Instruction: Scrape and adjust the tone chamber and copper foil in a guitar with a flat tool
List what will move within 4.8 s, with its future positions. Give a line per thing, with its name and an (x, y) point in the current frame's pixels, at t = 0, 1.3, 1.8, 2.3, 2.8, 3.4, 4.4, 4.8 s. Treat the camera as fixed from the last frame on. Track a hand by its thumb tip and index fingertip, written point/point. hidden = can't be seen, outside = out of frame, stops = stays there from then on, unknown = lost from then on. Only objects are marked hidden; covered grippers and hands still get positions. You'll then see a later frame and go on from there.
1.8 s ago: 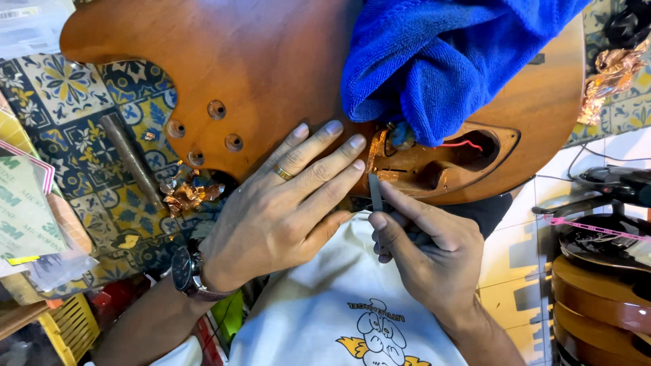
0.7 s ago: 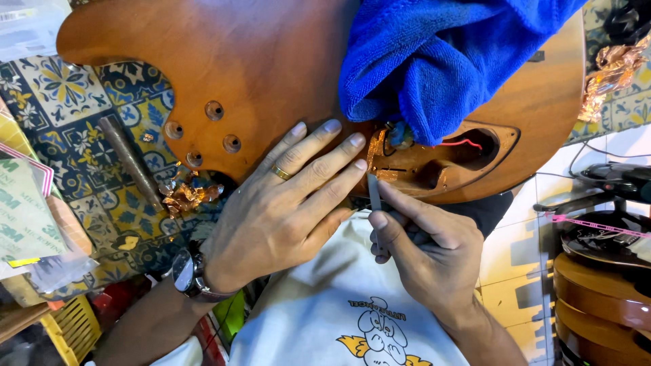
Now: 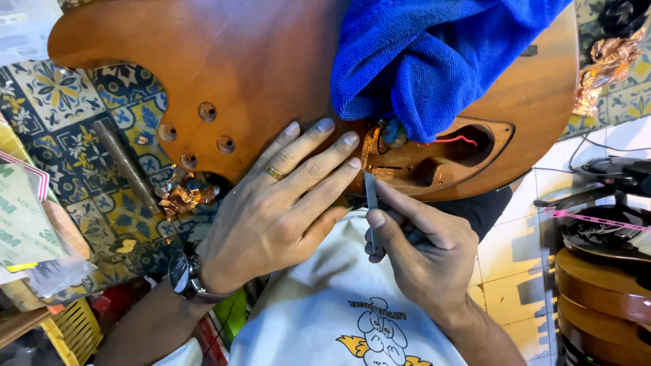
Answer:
flat metal blade: (372, 207) (369, 208) (370, 208) (369, 207) (369, 208) (421, 229) (450, 240) (450, 240)
left hand: (346, 202)/(360, 158) (345, 200)/(358, 158) (344, 198)/(358, 157) (346, 199)/(359, 157) (344, 199)/(361, 157) (359, 171)/(362, 174) (370, 153)/(357, 177) (353, 163)/(354, 174)
right hand: (373, 215)/(379, 184) (371, 213)/(375, 184) (370, 211)/(375, 181) (369, 209)/(374, 180) (374, 210)/(379, 177) (429, 238)/(440, 203) (460, 252)/(466, 216) (459, 251)/(466, 216)

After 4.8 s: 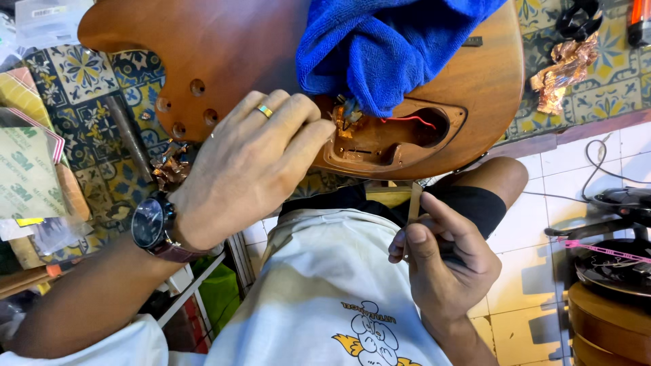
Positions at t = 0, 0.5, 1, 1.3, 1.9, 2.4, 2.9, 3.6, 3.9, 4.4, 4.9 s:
flat metal blade: (412, 219) (375, 212) (340, 182) (335, 178) (329, 176) (343, 187) (369, 199) (386, 203) (392, 205) (396, 206) (403, 210)
crinkled copper foil piece: (338, 120) (337, 119) (337, 119) (338, 117) (340, 117) (336, 113) (341, 109) (340, 107) (340, 113) stops
left hand: (312, 127)/(313, 139) (290, 139)/(291, 126) (302, 134)/(314, 132) (302, 129)/(320, 128) (316, 143)/(327, 134) (313, 124)/(308, 133) (341, 151)/(326, 161) (338, 120)/(315, 140) (339, 141)/(320, 158) (340, 126)/(326, 135) (320, 115)/(321, 124)
right hand: (419, 228)/(429, 197) (381, 219)/(389, 188) (343, 184)/(350, 155) (337, 182)/(345, 157) (331, 178)/(346, 147) (347, 190)/(363, 157) (374, 206)/(390, 177) (393, 208)/(407, 178) (397, 211)/(412, 182) (402, 211)/(416, 181) (410, 216)/(424, 187)

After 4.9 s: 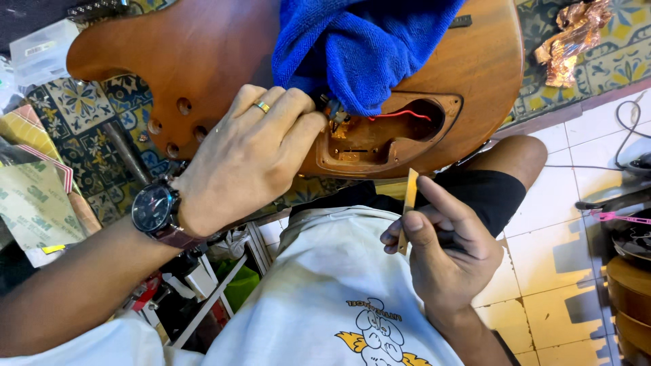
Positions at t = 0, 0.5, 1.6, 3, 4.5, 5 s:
flat metal blade: (408, 208) (438, 206) (439, 206) (622, 69) (588, 61) (588, 61)
blue towel: (359, 44) (359, 44) (381, 29) (393, 18) outside outside
crinkled copper foil piece: (329, 117) (329, 117) hidden (190, 190) hidden hidden
potentiometer with red wire: (338, 112) (338, 112) (360, 84) (354, 106) (366, 104) (383, 76)
left hand: (308, 121)/(312, 130) (315, 113)/(306, 142) (330, 72)/(323, 99) (183, 198)/(151, 220) (328, 133)/(381, 60) (370, 92)/(366, 34)
right hand: (415, 215)/(429, 181) (444, 211)/(460, 180) (445, 212)/(460, 179) (623, 80)/outside (650, 89)/(649, 68) (342, 187)/(358, 186)

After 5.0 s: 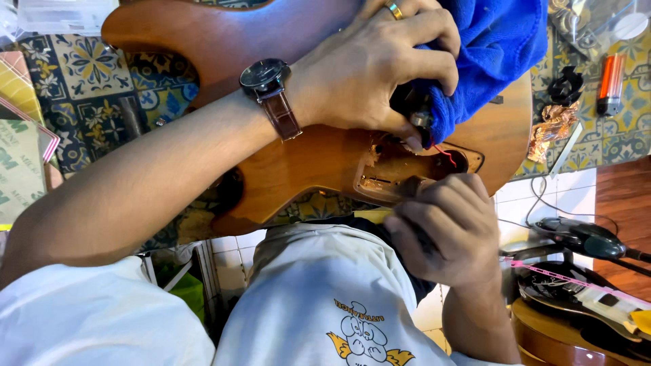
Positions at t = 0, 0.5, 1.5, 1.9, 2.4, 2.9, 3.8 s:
blue towel: (483, 53) (485, 49) (489, 40) (490, 42) (490, 44) (490, 40) (490, 33)
left hand: (422, 135)/(445, 91) (421, 138)/(439, 89) (428, 120)/(435, 91) (423, 118)/(435, 90) (420, 137)/(439, 88) (429, 117)/(437, 87) (427, 120)/(440, 88)
right hand: (388, 212)/(401, 213) (330, 260)/(387, 219) (381, 145)/(383, 145) (385, 138)/(393, 166) (394, 160)/(408, 176) (386, 144)/(389, 146) (389, 152)/(384, 151)

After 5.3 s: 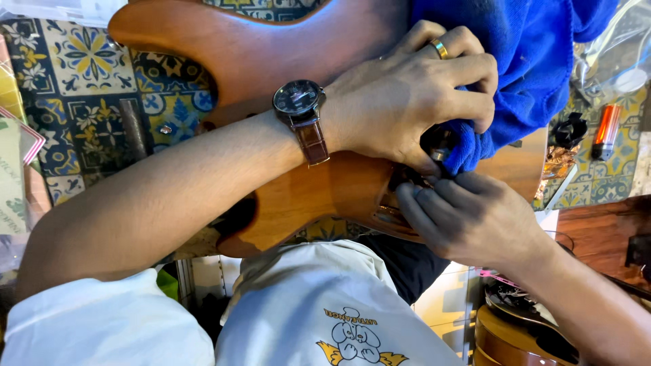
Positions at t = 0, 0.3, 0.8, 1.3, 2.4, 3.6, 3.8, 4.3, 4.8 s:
blue towel: (513, 69) (515, 70) (515, 102) (478, 99) (466, 108) stops
narrow copper foil strip: hidden (442, 213) (519, 275) (524, 286) (522, 300) outside (377, 365) (177, 230) (192, 201)
potentiometer with red wire: (438, 154) (441, 155) (433, 165) hidden hidden (422, 162) stops
left hand: (448, 169)/(472, 130) (445, 196)/(474, 129) (429, 207)/(489, 139) (411, 184)/(413, 186) (480, 211)/(474, 214) outside outside (157, 226)/(170, 222) (193, 207)/(173, 188)
right hand: (414, 188)/(411, 192) (474, 229)/(465, 221) (524, 285)/(543, 285) (532, 297)/(544, 300) (527, 313)/(540, 310) outside/(384, 314) outside/(378, 291) (578, 215)/(582, 211) (563, 203)/(570, 200)

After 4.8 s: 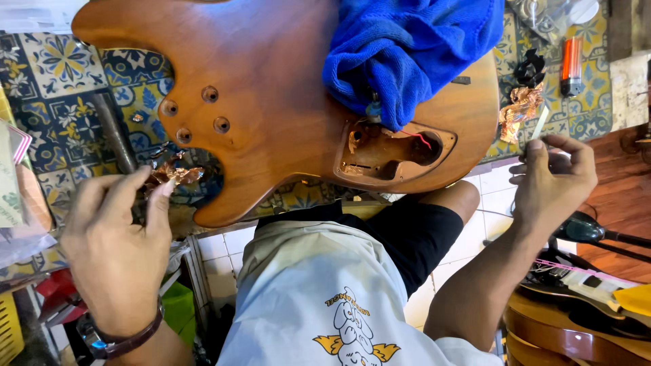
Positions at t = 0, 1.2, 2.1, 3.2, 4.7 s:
flat metal blade: (537, 130) (526, 123) stops
narrow copper foil strip: (163, 179) (164, 194) stops
left hand: (167, 188)/(145, 170) (375, 136)/(362, 174) (377, 152)/(364, 174) (384, 143)/(369, 172) (393, 143)/(383, 162)
right hand: (539, 144)/(545, 139) (534, 133)/(539, 136) stops

